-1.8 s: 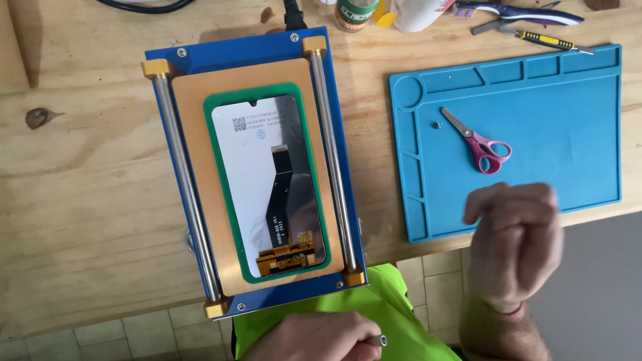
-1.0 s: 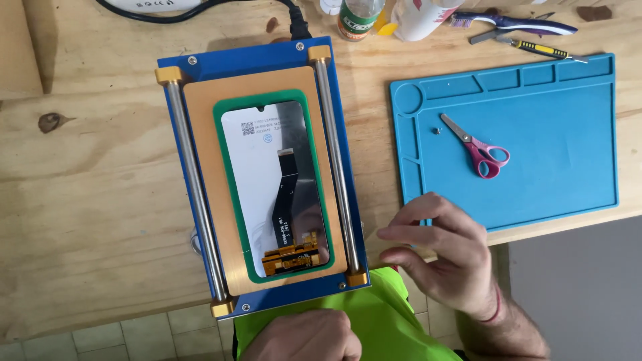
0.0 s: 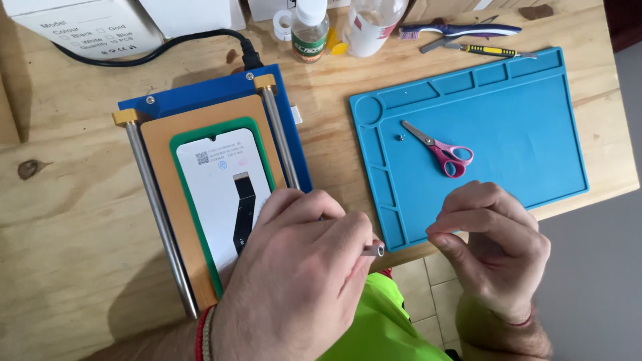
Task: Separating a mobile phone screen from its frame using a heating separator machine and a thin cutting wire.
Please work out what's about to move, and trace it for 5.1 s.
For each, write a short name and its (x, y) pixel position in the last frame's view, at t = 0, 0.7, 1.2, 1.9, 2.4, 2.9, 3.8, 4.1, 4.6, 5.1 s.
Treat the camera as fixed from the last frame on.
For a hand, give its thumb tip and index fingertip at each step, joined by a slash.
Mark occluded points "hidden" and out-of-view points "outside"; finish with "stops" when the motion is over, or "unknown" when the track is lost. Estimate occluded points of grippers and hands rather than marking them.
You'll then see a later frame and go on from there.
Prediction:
pink-handled scissors: (438, 150) (439, 150) (491, 197) (382, 237) (381, 232) (436, 178) (383, 162) stops
metal rod wire handle: (373, 250) (345, 192) (335, 189) (339, 193) (336, 190) (321, 213) (335, 223) (339, 216) (333, 214) (334, 213)
thin cutting wire: hidden (377, 204) hidden hidden hidden hidden hidden (361, 217) hidden hidden
left hand: (361, 246)/(358, 252) (362, 204)/(322, 224) (357, 196)/(318, 219) (354, 201)/(320, 221) (353, 200)/(317, 220) (353, 208)/(299, 243) (369, 224)/(333, 240) (373, 230)/(322, 241) (340, 221)/(313, 240) (327, 220)/(313, 237)
right hand: (432, 235)/(434, 229) (463, 170)/(456, 141) (474, 237)/(454, 215) (379, 250)/(374, 255) (384, 254)/(374, 245) (450, 195)/(445, 174) (374, 222)/(375, 218) (381, 204)/(381, 213) (403, 207)/(396, 203) (385, 216)/(377, 215)

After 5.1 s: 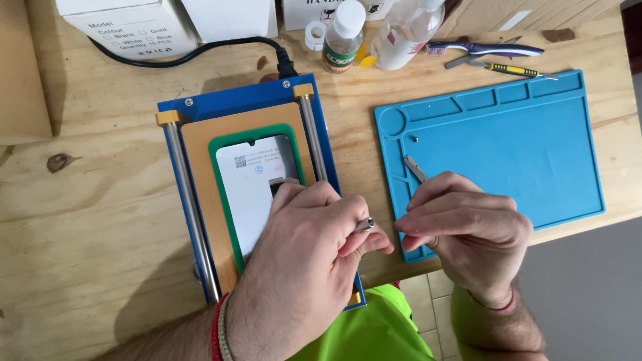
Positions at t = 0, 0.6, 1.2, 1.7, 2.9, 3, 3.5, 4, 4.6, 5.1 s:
metal rod wire handle: (364, 225) (366, 225) (370, 229) (349, 233) (312, 279) (312, 275) (308, 262) (316, 259) stops
left hand: (355, 230)/(345, 247) (361, 232)/(345, 251) (364, 230)/(357, 246) (380, 233)/(332, 265) (290, 264)/(302, 265) (289, 259)/(297, 270) (284, 256)/(300, 251) (292, 252)/(307, 249) (289, 250)/(308, 254) (288, 255)/(306, 251)
right hand: (415, 230)/(405, 229) (398, 234)/(390, 231) (395, 229)/(392, 240) (393, 234)/(386, 224) (344, 265)/(343, 258) (345, 259)/(342, 255) (340, 255)/(343, 253) (335, 257)/(341, 255) (331, 262)/(335, 256) (331, 281)/(335, 248)

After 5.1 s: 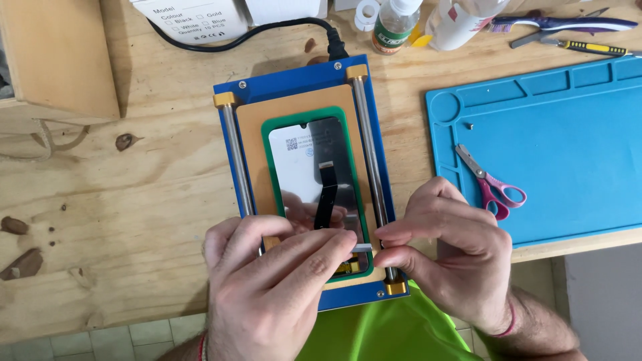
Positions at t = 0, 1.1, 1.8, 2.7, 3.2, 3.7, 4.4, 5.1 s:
metal rod wire handle: (361, 248) hidden (329, 263) (355, 248) (356, 253) (354, 254) (353, 253) (354, 249)
left hand: (332, 239)/(351, 236) (316, 237)/(330, 231) (311, 259)/(318, 248) (338, 240)/(348, 235) (333, 245)/(347, 237) (335, 248)/(345, 237) (334, 249)/(345, 234) (336, 238)/(345, 234)
right hand: (374, 268)/(379, 236) (466, 196)/(465, 195) (377, 306)/(385, 294) (393, 253)/(387, 252) (389, 255)/(387, 253) (385, 263)/(387, 262) (377, 266)/(376, 248) (401, 243)/(398, 235)

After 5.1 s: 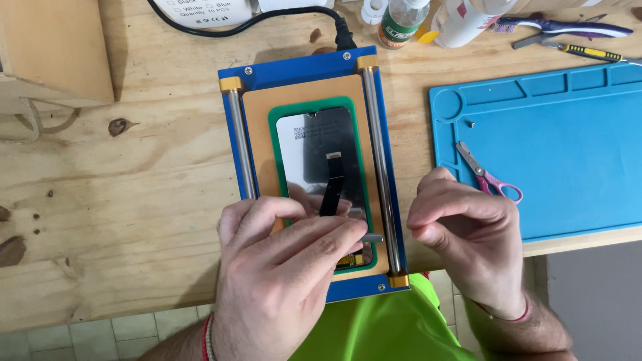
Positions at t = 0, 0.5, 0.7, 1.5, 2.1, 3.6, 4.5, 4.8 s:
small metal screw cap: (470, 124) (470, 124) (470, 124) (470, 124) (470, 124) hidden (393, 236) hidden
right hand: (414, 234)/(410, 227) (398, 225)/(396, 224) (396, 226)/(398, 223) (384, 236)/(388, 234) (383, 239)/(383, 237) (477, 126)/(475, 125) (405, 240)/(396, 234) (401, 240)/(394, 233)

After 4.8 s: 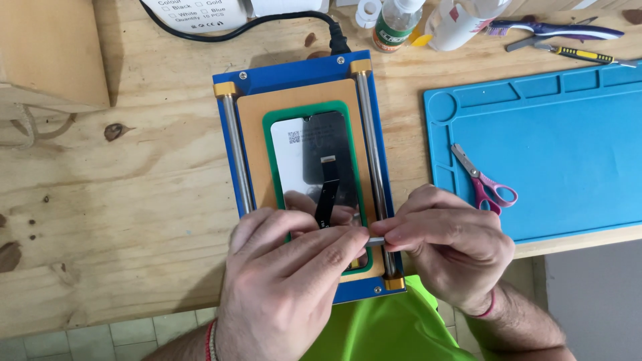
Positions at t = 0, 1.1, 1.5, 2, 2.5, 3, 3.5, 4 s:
metal rod wire handle: (375, 242) (381, 249) (381, 247) (366, 250) (376, 250) (381, 251) (381, 243) (388, 243)
left hand: (347, 234)/(365, 231) (358, 241)/(362, 243) (366, 243)/(365, 244) (384, 269)/(366, 219) (381, 272)/(364, 225) (390, 262)/(379, 223) (371, 238)/(369, 237) (344, 211)/(366, 236)
right hand: (395, 245)/(389, 238) (408, 247)/(401, 239) (400, 251)/(396, 243) (404, 253)/(401, 244) (409, 250)/(404, 244) (406, 254)/(408, 241) (396, 245)/(399, 238) (401, 244)/(402, 238)

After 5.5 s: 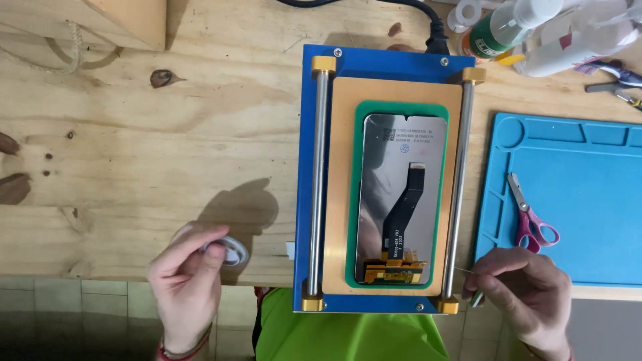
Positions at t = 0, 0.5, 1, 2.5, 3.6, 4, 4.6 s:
metal rod wire handle: (478, 298) (483, 304) (482, 313) (488, 325) (506, 285) (488, 288) (473, 291)
white wire spool: (227, 252) (227, 280) (224, 295) (252, 279) (243, 314) (228, 324) (202, 323)
left hand: (226, 250)/(229, 234) (236, 271)/(226, 247) (230, 281)/(247, 264) (266, 263)/(274, 266) (250, 291)/(258, 292) (233, 298)/(243, 309) (207, 302)/(221, 305)
right hand: (481, 279)/(479, 275) (484, 281)/(481, 282) (481, 284)/(475, 289) (488, 304)/(481, 302) (505, 262)/(501, 257) (485, 268)/(483, 260) (463, 268)/(463, 275)

